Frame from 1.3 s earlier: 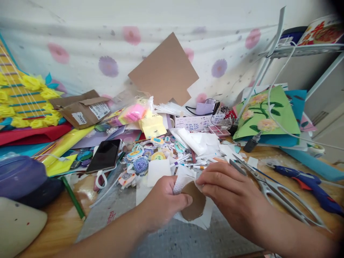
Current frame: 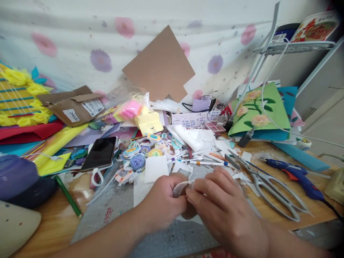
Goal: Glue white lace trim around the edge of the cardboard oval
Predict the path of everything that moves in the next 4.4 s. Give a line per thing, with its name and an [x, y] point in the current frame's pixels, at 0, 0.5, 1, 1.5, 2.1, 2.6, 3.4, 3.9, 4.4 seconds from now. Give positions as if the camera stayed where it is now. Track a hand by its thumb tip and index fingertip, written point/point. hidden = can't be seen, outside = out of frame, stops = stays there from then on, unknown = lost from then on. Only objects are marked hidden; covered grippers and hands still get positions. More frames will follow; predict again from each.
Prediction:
cardboard oval with white lace: [186, 199] [196, 204] [197, 203] [196, 200] [191, 196] [193, 195] [189, 194] [192, 196] [192, 196]
left hand: [197, 199]/[187, 201] [193, 203]/[186, 202] [195, 200]/[189, 200] [196, 196]/[197, 188] [196, 193]/[192, 196] [193, 189]/[193, 179] [193, 193]/[188, 201] [193, 190]/[194, 179] [192, 187]/[194, 177]
right hand: [197, 199]/[187, 195] [201, 179]/[199, 184] [199, 179]/[198, 180] [220, 185]/[212, 187] [215, 217]/[198, 199] [213, 183]/[208, 179] [197, 186]/[196, 196] [201, 177]/[201, 183] [191, 175]/[202, 189]

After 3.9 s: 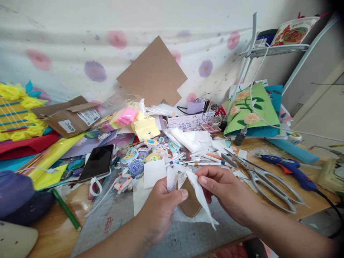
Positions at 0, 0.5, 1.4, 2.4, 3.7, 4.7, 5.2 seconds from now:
cardboard oval with white lace: [190, 197] [190, 197] [186, 191] [186, 191] [191, 195] [187, 190] [183, 186]
left hand: [191, 191]/[192, 180] [190, 189]/[192, 178] [188, 183]/[189, 173] [189, 185]/[191, 182] [190, 185]/[193, 192] [187, 184]/[181, 199] [183, 177]/[178, 191]
right hand: [197, 178]/[198, 183] [188, 176]/[199, 190] [195, 175]/[202, 191] [191, 188]/[200, 190] [192, 176]/[202, 187] [294, 169]/[300, 176] [298, 174]/[298, 173]

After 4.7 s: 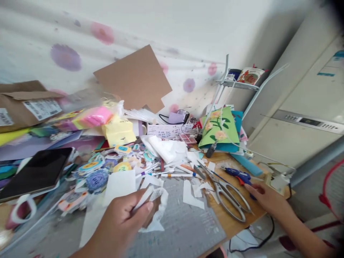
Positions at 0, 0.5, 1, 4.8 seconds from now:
cardboard oval with white lace: [154, 209] [150, 203] [154, 205] [152, 221]
blue hot glue gun: [242, 178] [247, 175] [217, 178] [198, 208]
left hand: [154, 201]/[146, 219] [152, 193]/[144, 210] [151, 202]/[142, 219] [155, 208]/[145, 222]
right hand: [247, 182]/[251, 188] [249, 186]/[250, 186] [215, 206]/[209, 193] [196, 233]/[199, 233]

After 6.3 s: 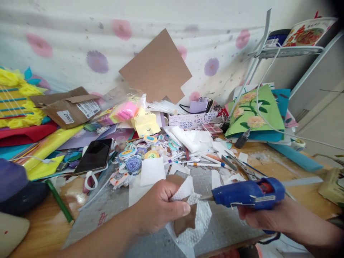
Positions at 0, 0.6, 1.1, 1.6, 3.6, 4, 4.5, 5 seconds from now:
cardboard oval with white lace: [188, 218] [189, 225] [180, 191] [176, 185] [177, 181] [180, 186] [183, 191] [186, 194]
blue hot glue gun: [250, 195] [243, 194] [242, 199] [238, 209] [294, 174] stops
left hand: [194, 209]/[190, 220] [194, 215]/[190, 223] [183, 180]/[185, 181] [178, 175]/[181, 172] [179, 174]/[180, 168] [182, 177]/[183, 177] [184, 181]/[187, 184] [188, 185]/[194, 183]
right hand: [244, 220]/[244, 219] [242, 217]/[245, 218] [222, 210]/[224, 207] [218, 212]/[226, 221] unknown

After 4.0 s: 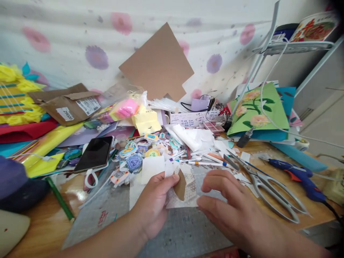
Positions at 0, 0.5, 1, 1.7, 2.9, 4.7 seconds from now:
cardboard oval with white lace: [181, 186] [184, 190] [188, 194] [185, 186] [179, 175] [178, 172]
left hand: [183, 176]/[185, 176] [185, 180]/[189, 183] [190, 184]/[196, 182] [184, 175]/[186, 179] [179, 171]/[181, 172] [176, 165]/[174, 159]
right hand: [209, 206]/[198, 206] [198, 187]/[201, 193] [196, 181]/[207, 172] [191, 198]/[201, 168] [192, 184]/[196, 182] [308, 192]/[328, 213]

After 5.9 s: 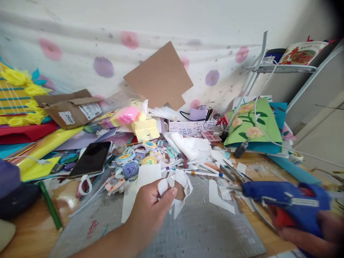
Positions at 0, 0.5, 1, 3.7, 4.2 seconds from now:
cardboard oval with white lace: [178, 191] [176, 197] [179, 196] [179, 201] [182, 210]
blue hot glue gun: hidden [239, 226] [250, 220] hidden [245, 216]
left hand: [176, 188]/[174, 200] [173, 195]/[170, 210] [174, 193]/[167, 208] [182, 194]/[186, 187] [186, 201]/[190, 199]

